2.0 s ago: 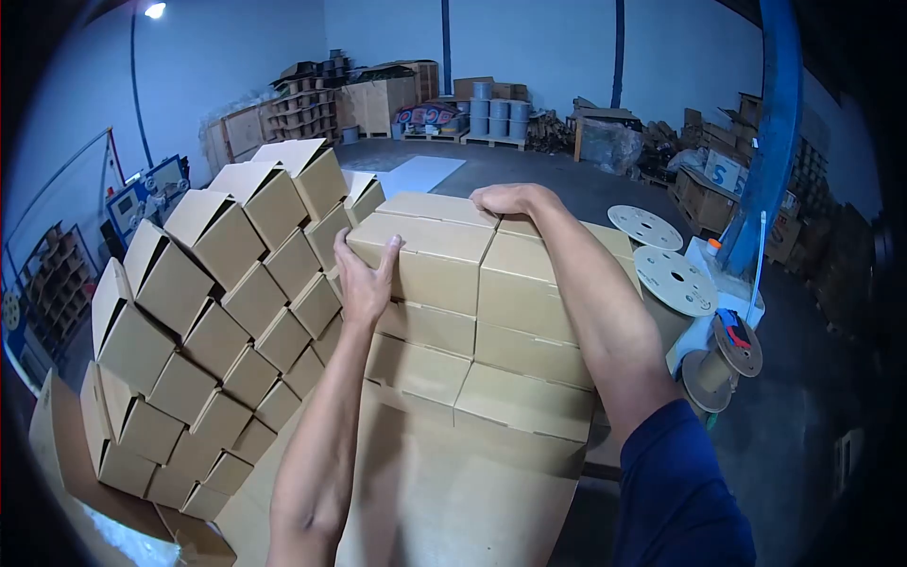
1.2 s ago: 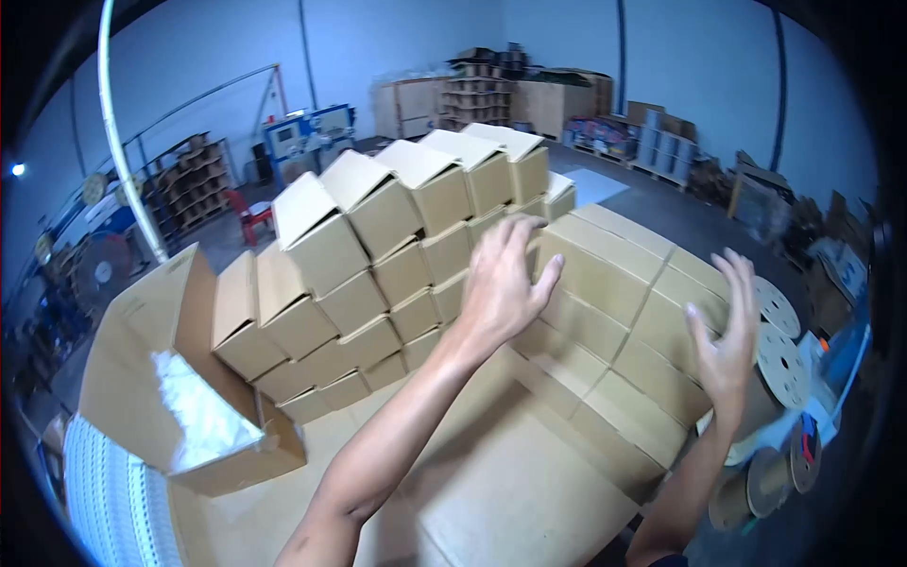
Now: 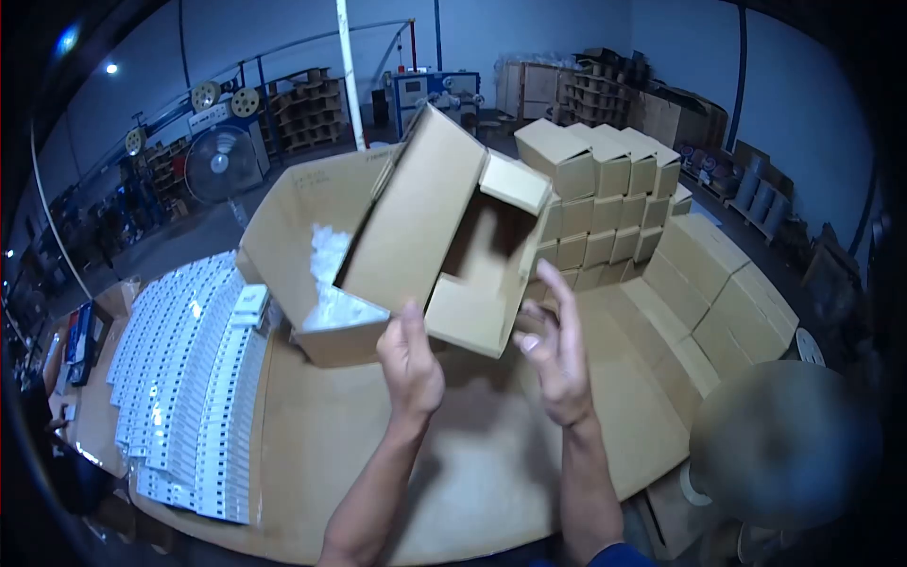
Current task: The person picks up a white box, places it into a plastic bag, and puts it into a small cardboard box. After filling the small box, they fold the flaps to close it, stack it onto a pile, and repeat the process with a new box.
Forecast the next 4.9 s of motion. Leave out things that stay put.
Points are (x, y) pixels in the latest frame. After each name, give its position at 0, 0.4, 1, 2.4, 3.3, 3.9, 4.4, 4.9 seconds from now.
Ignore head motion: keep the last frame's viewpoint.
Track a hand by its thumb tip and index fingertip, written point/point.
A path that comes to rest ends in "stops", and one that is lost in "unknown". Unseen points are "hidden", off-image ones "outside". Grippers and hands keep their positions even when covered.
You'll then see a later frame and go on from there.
small cardboard box with open flaps: (451, 238) (415, 425) (394, 370) (395, 356) stops
white box with logo: (251, 302) (251, 302) (251, 302) (251, 302) (240, 305) (227, 307) (219, 306) (224, 332)
left hand: (410, 306)/(440, 305) (349, 411)/(365, 418) (369, 386)/(345, 360) (348, 365)/(339, 355) (252, 331)/(231, 314) (243, 311)/(216, 298) (234, 307)/(209, 292) (259, 358)/(224, 352)
right hand: (527, 337)/(543, 269) (451, 442)/(473, 396) (424, 378)/(435, 346) (462, 350)/(441, 330) (260, 320)/(247, 302) (257, 287)/(251, 277) (262, 278)/(268, 261) (240, 336)/(245, 294)

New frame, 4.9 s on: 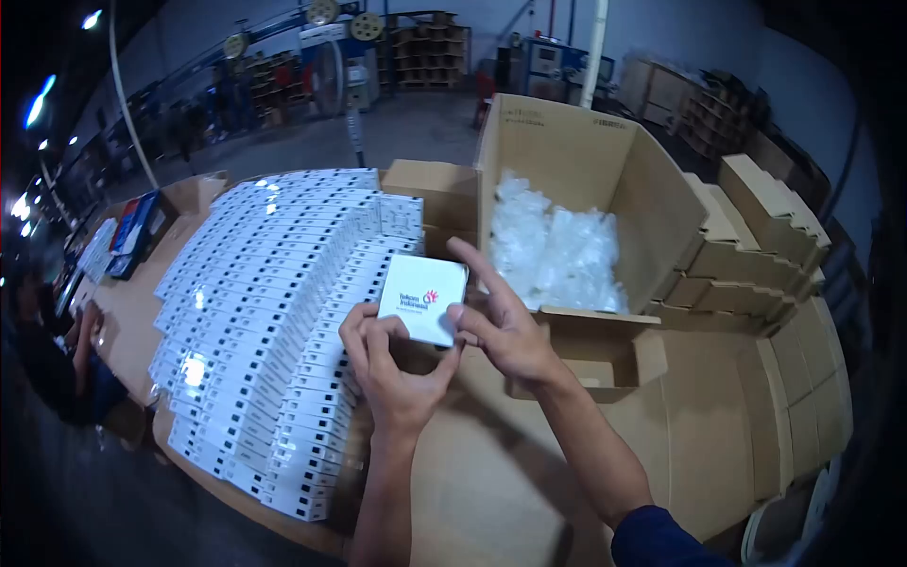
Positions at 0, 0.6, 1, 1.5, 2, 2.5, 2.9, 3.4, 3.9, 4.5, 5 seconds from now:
white box with logo: (421, 299) (636, 215) (616, 213) (659, 294) (627, 466) (622, 501) (624, 480) (625, 487) (614, 496) (658, 463) (622, 493)
clear plastic bag: hidden (530, 270) (563, 213) (614, 335) (564, 483) (564, 505) (573, 494) (581, 488) (566, 508) (572, 512) (563, 514)
left hand: (452, 341)/(403, 325) (536, 261)/(528, 254) (561, 202)/(552, 195) (597, 322)/(605, 315) (538, 427)/(526, 425) (537, 498)/(550, 492) (550, 505)/(536, 492) (592, 503)/(586, 499) (570, 495)/(536, 468) (572, 533)/(560, 498) (566, 531)/(556, 495)
right hand: (449, 311)/(456, 244) (625, 225)/(616, 210) (591, 234)/(598, 206) (636, 345)/(624, 297) (601, 491)/(603, 491) (593, 523)/(589, 521) (593, 503)/(594, 501) (589, 512)/(596, 506) (582, 521)/(591, 514) (671, 476)/(685, 443) (631, 488)/(651, 468)

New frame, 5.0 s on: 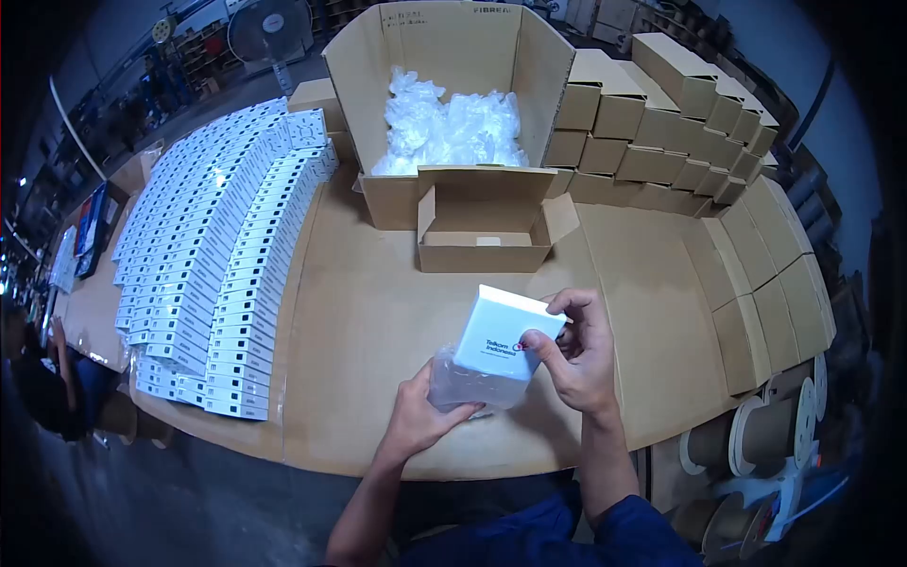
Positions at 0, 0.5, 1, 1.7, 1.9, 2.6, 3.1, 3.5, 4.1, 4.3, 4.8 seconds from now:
white box with logo: (507, 335) (477, 355) (471, 360) (475, 365) (478, 366) (478, 368) (472, 362) (518, 234) (537, 214) (538, 223) (537, 228)
clear plastic bag: (475, 383) (474, 392) (470, 375) (475, 361) (478, 360) (472, 362) (471, 366) (510, 235) (535, 214) (537, 223) (537, 229)
left hand: (481, 403)/(464, 361) (438, 373)/(454, 356) (423, 364)/(445, 347) (451, 357)/(462, 344) (447, 355)/(466, 352) (443, 355)/(442, 324) (457, 371)/(461, 355) (437, 307)/(423, 253) (435, 300)/(426, 242) stops
right hand: (526, 333)/(549, 311) (500, 331)/(507, 322) (513, 353)/(508, 350) (489, 369)/(486, 352) (501, 357)/(490, 352) (489, 383)/(484, 356) (498, 375)/(489, 348) (539, 264)/(545, 255) (537, 225)/(545, 221) (539, 233)/(545, 233) (528, 244)/(544, 216)

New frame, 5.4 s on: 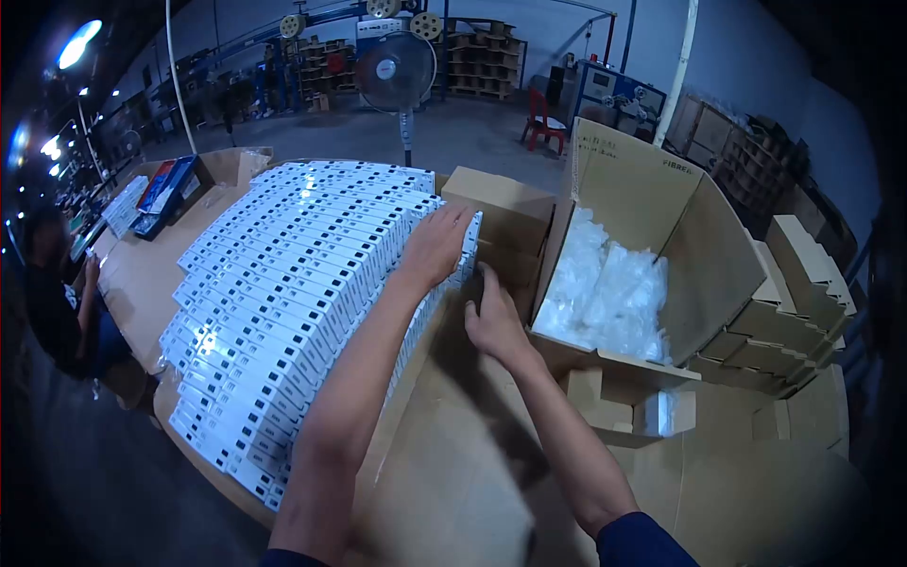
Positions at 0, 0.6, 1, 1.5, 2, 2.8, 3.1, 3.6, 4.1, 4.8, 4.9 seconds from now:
white box with logo: (465, 227) (453, 246) (568, 341) (703, 285) (674, 271) (706, 334) (684, 430) (653, 518) (640, 527) stops
clear plastic bag: hidden hidden hidden (639, 307) (637, 281) (663, 338) (639, 472) (605, 546) (610, 559) (605, 529) (601, 527)
left hand: (454, 239)/(469, 208) (432, 264)/(433, 244) (542, 384)/(549, 363) (628, 326)/(647, 321) (627, 256)/(634, 245) (638, 320)/(630, 321) (609, 462)/(620, 458) (580, 535)/(570, 542) (610, 549)/(608, 542) (599, 542)/(581, 498) (610, 553)/(599, 514)
right hand: (471, 305)/(482, 266) (472, 248)/(483, 235) (568, 348)/(549, 342) (695, 294)/(686, 279) (659, 280)/(661, 279) (680, 346)/(674, 343) (687, 444)/(662, 447) (641, 534)/(630, 534) (622, 553)/(620, 548) (621, 552)/(628, 543) (621, 548)/(625, 541)

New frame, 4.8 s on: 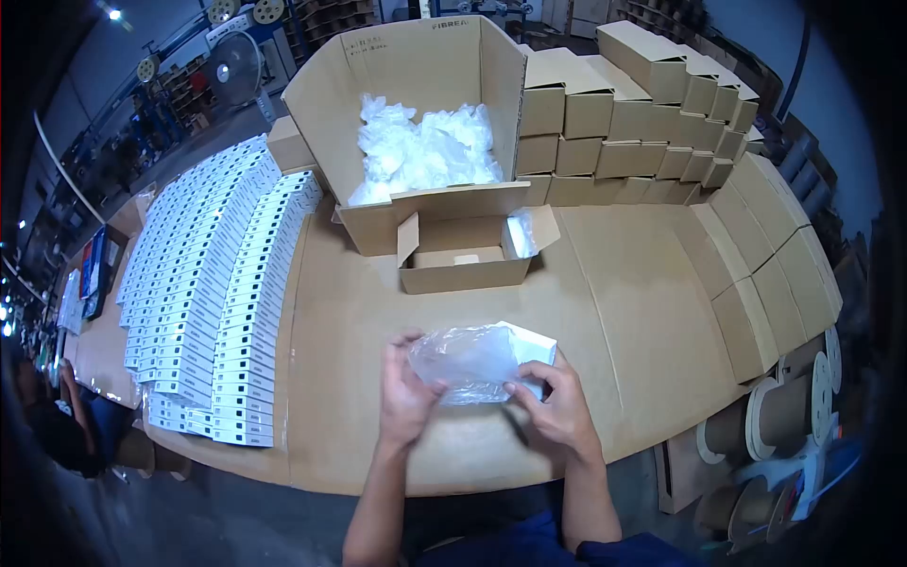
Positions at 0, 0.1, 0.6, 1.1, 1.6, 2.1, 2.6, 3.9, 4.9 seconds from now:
white box with logo: (526, 354) (524, 354) (523, 348) (483, 341) (471, 375) (450, 368) (458, 378) (460, 384) (489, 232)
clear plastic bag: (463, 363) (462, 363) (458, 371) (479, 406) (469, 402) (451, 395) (454, 376) (453, 380) (485, 228)
left hand: (447, 374)/(419, 333) (479, 389)/(451, 348) (477, 393)/(455, 360) (483, 421)/(468, 385) (476, 417)/(459, 375) (418, 383)/(435, 365) (400, 377)/(427, 352) (416, 367)/(424, 352) (411, 322)/(400, 271)
right hand: (508, 389)/(514, 379) (508, 386)/(512, 377) (511, 374)/(506, 372) (513, 354)/(548, 325) (485, 361)/(501, 346) (490, 370)/(493, 353) (501, 371)/(504, 355) (475, 396)/(469, 370) (513, 260)/(523, 255)

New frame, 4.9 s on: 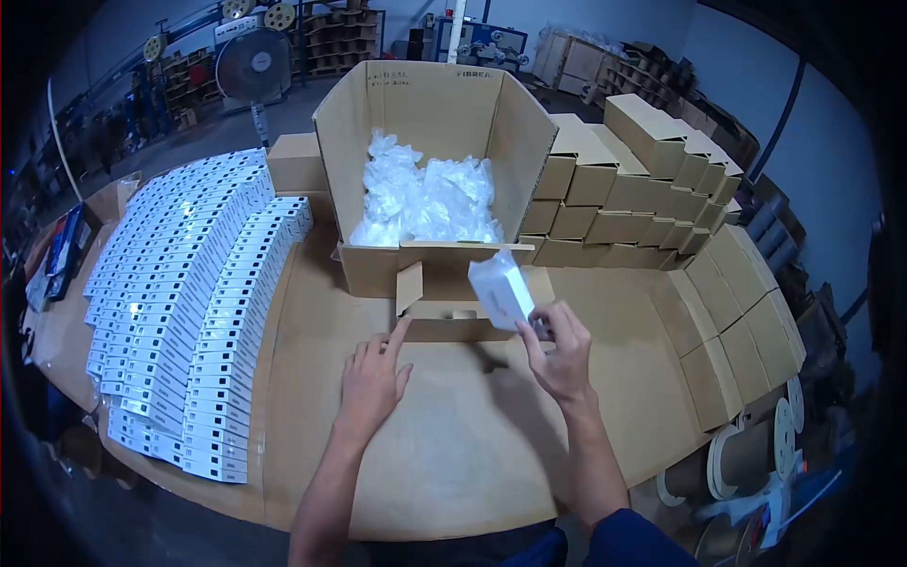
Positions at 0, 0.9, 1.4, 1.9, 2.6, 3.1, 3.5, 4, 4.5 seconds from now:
white box with logo: hidden hidden (202, 468) (197, 482) (238, 510) (420, 298) (506, 161) (498, 175) (468, 348)
clear plastic bag: hidden hidden hidden hidden hidden hidden (456, 187) (449, 188) (437, 384)
left hand: (408, 371)/(403, 320) (411, 370)/(403, 316) (367, 439)/(342, 399) (240, 504)/(209, 477) (270, 531)/(258, 527) (392, 342)/(389, 314) (455, 186)/(462, 178) (425, 170)/(424, 170) (425, 374)/(420, 358)
right hand: (521, 322)/(532, 318) (500, 302)/(508, 303) (428, 370)/(427, 336) (259, 475)/(218, 454) (289, 477)/(251, 430) (437, 315)/(419, 299) (504, 174)/(493, 165) (455, 201)/(475, 179) (456, 385)/(461, 377)

